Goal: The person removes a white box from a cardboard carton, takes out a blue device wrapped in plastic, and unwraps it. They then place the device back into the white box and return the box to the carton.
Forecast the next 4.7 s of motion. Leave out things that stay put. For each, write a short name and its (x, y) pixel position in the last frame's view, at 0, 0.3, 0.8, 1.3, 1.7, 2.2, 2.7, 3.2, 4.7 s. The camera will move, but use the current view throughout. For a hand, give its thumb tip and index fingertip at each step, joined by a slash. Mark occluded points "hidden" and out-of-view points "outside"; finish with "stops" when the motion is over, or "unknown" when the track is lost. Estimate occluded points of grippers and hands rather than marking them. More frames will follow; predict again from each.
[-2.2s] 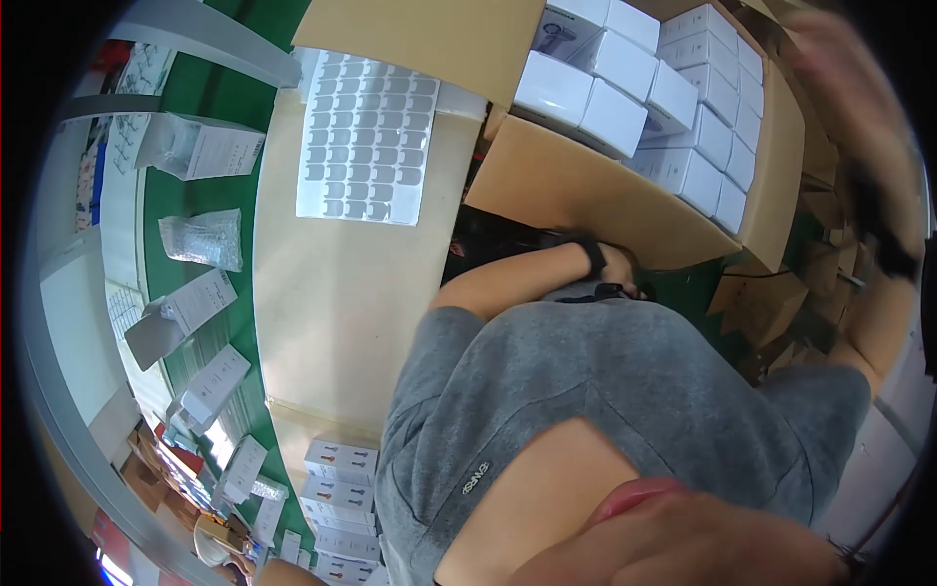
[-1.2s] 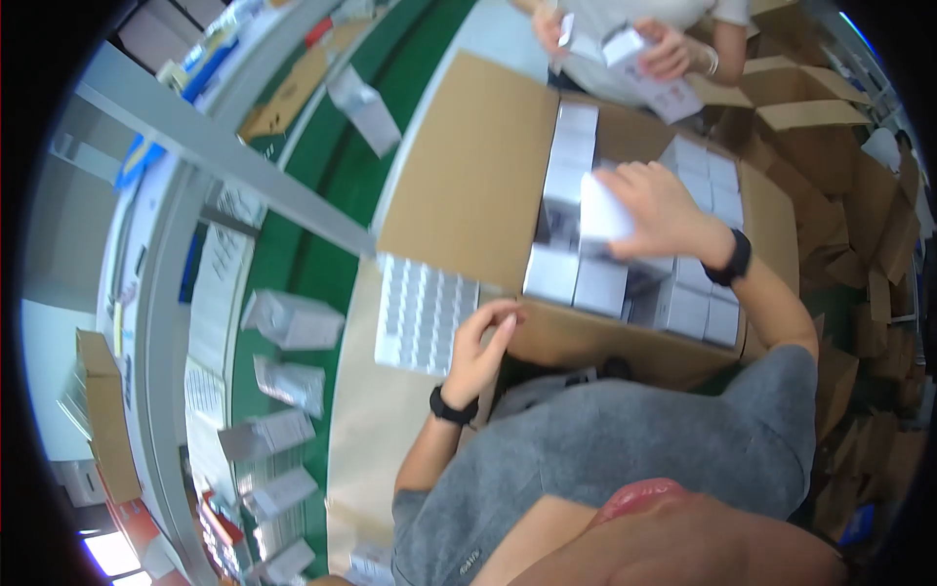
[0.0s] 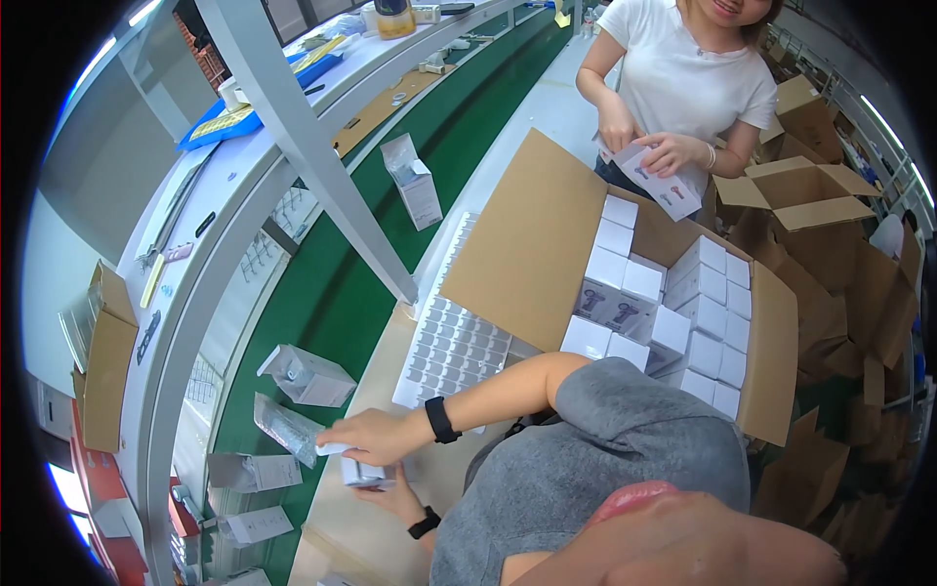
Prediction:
white product box: (369, 466) (382, 485) (381, 484) (403, 492) (393, 494) (402, 503) (406, 488) (419, 494) (415, 501)
left hand: (401, 464)/(350, 476) (391, 495)/(366, 493) (387, 491)/(354, 490) (383, 519)/(379, 514) (377, 524)/(383, 511) (382, 529)/(373, 510) (418, 496)/(395, 492) (426, 504)/(415, 504) (445, 510)/(426, 505)
right hand: (352, 455)/(334, 451) (328, 447)/(317, 448) (323, 450)/(321, 455) (324, 451)/(314, 448) (503, 488)/(517, 519) (433, 496)/(418, 495) (443, 481)/(422, 493) (438, 478)/(432, 471) (432, 497)/(428, 497)

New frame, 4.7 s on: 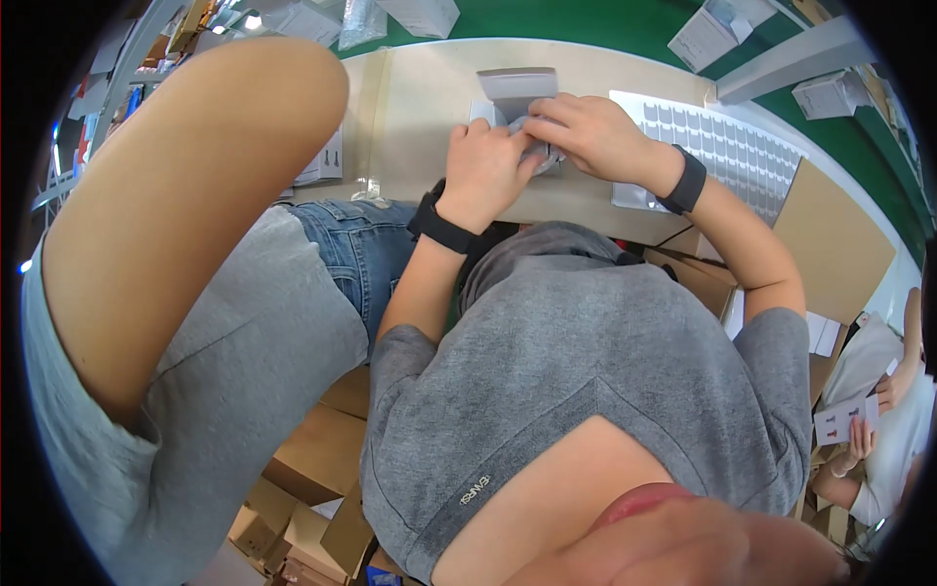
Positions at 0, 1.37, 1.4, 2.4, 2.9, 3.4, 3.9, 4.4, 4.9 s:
white product box: (527, 129) (528, 135) (530, 133) (544, 86) (512, 79) (476, 112) (467, 110) (505, 115) (445, 101)
blue device in bubble wrap: (530, 135) (519, 125) (523, 125) (572, 114) (788, 147) (572, 65) (579, 109) (579, 109) (572, 105)
small plastic accessory packet: hidden hidden hidden hidden (614, 122) (624, 121) (630, 120) (521, 94) (458, 118)
left hand: (530, 165)/(528, 142) (528, 146)/(480, 62) (538, 154)/(488, 63) (561, 162)/(546, 94) (552, 124)/(469, 60) (446, 113)/(426, 94) (429, 118)/(416, 100) (465, 111)/(463, 88) (413, 117)/(396, 104)
right hand: (556, 143)/(553, 139) (544, 150)/(540, 111) (547, 153)/(542, 113) (636, 80)/(609, 75) unknown

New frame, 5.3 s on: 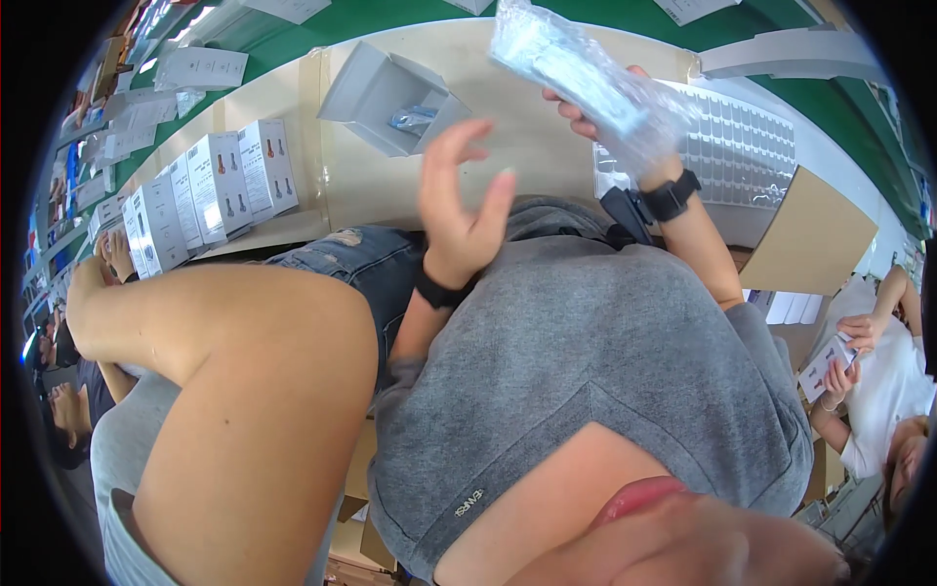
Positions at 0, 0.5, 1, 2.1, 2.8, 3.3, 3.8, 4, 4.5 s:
white product box: (392, 105) (392, 105) (392, 111) outside stops
blue device in bubble wrap: (586, 81) (594, 120) outside outside stops
white product box: hidden hidden hidden hidden (778, 241) (833, 315) (791, 143) (716, 72) (631, 101)
left hand: (519, 186)/(478, 123) (527, 91)/(560, 85) (432, 146)/(351, 121) (663, 148)/(648, 93) (754, 220)/(753, 219) (775, 224)/(785, 207) (749, 172)/(791, 84) (686, 110)/(744, 36) (642, 136)/(689, 57)
right hand: (628, 62)/(562, 63) (658, 120)/(567, 116) outside (757, 539)/(770, 527) (762, 231)/(800, 235) (810, 328)/(860, 321) (817, 207)/(840, 147) (766, 119)/(781, 50) (713, 135)/(699, 55)

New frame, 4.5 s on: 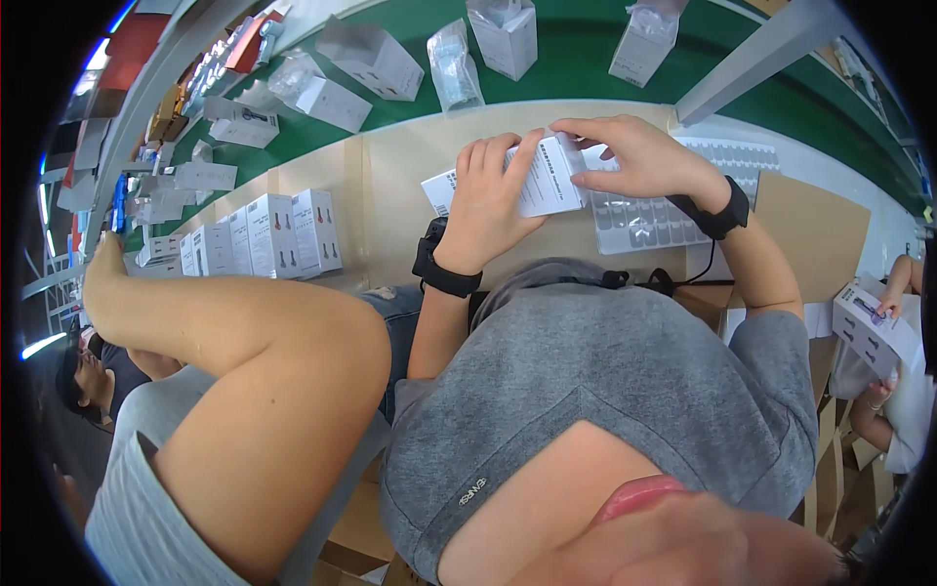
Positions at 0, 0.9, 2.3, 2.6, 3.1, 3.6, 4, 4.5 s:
white product box: (520, 179) (559, 189) (547, 181) (550, 182) (526, 171) (531, 179) (519, 177) (504, 206)
blue device in bubble wrap: hidden hidden (553, 168) (559, 175) (544, 170) (530, 165) (510, 160) (482, 162)
left hand: (543, 202)/(542, 132) (566, 218)/(537, 174) (524, 143)/(516, 147) (554, 176)/(550, 162) (531, 170)/(518, 159) (523, 188)/(513, 174) (525, 180)/(513, 150) (466, 189)/(457, 145)
right hand: (586, 179)/(557, 127) (600, 145)/(585, 122) (594, 213)/(591, 194) (576, 211)/(577, 194) (545, 220)/(549, 206) (546, 173)/(546, 155) (550, 158)/(546, 143) (532, 176)/(526, 157)

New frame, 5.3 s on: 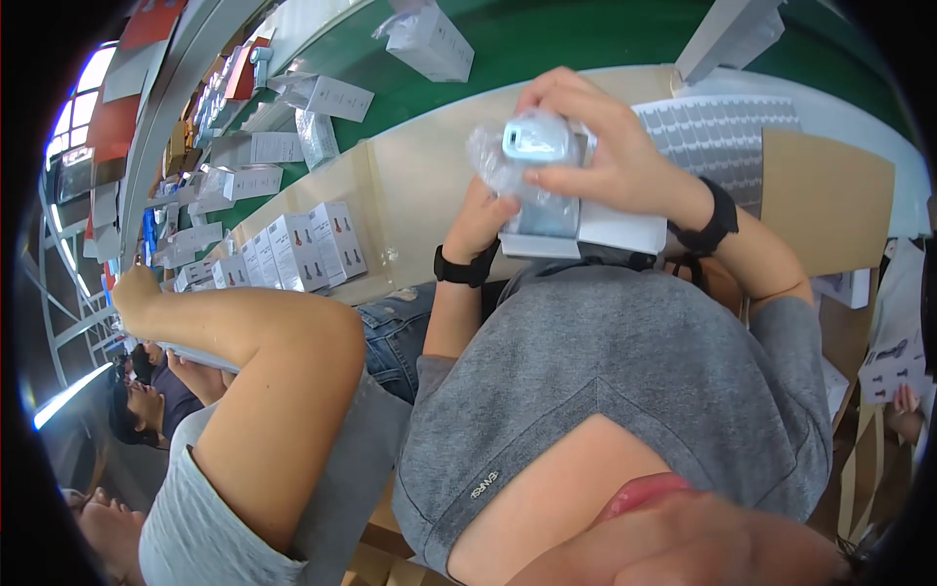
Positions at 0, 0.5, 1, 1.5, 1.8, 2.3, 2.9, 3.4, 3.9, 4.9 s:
white product box: (564, 220) (562, 194) (504, 7) (495, 7) outside stops
blue device in bubble wrap: (533, 158) (663, 44) outside (578, 4) stops
white product box with wrapped device: hidden hidden hidden hidden hidden (833, 337) (743, 128) (574, 86) (501, 124) (504, 133)
left hand: (517, 193)/(520, 143) (534, 196)/(540, 154) outside outside (606, 10)/outside (765, 241)/(790, 215) (713, 197)/(741, 66) (591, 133)/(571, 35) (508, 157)/(483, 120) (514, 148)/(507, 124)

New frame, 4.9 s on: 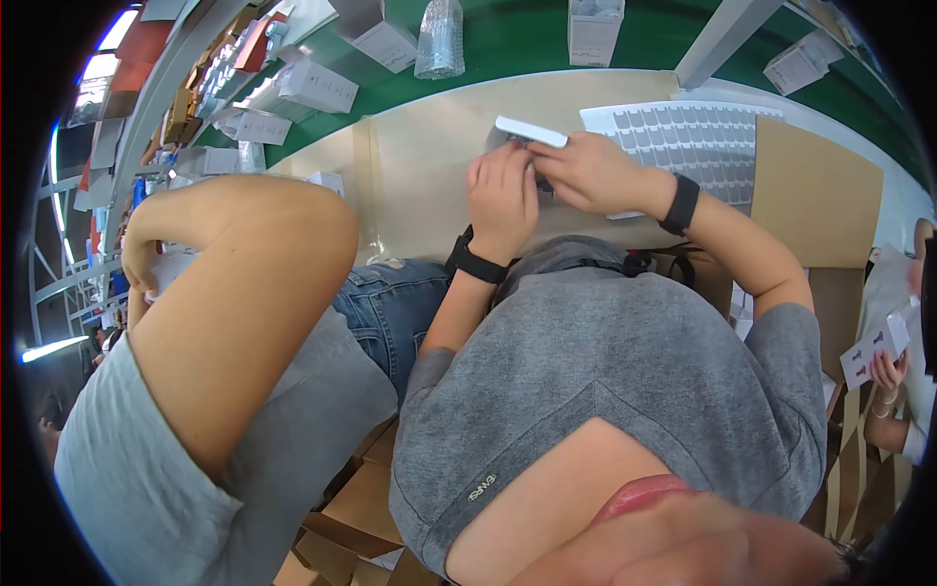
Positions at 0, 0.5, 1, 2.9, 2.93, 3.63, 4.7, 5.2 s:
white product box with wrapped device: (533, 164) (537, 167) (520, 174) (580, 160) (576, 157) (576, 158) (528, 60) (528, 60)
white product box: hidden hidden hidden hidden hidden hidden (868, 216) (885, 329)
left hand: (542, 176)/(537, 156) (509, 174)/(504, 169) (533, 198)/(524, 192) (605, 203)/(558, 145) (604, 199)/(556, 143) (566, 143)/(547, 122) (749, 58)/(909, 312) (719, 188)/(726, 220)
right hand: (559, 186)/(554, 169) (566, 169)/(562, 160) (551, 187)/(545, 168) (648, 252)/(644, 219) (646, 252)/(642, 219) (605, 179)/(617, 118) (865, 507)/(883, 467) (732, 407)/(758, 375)

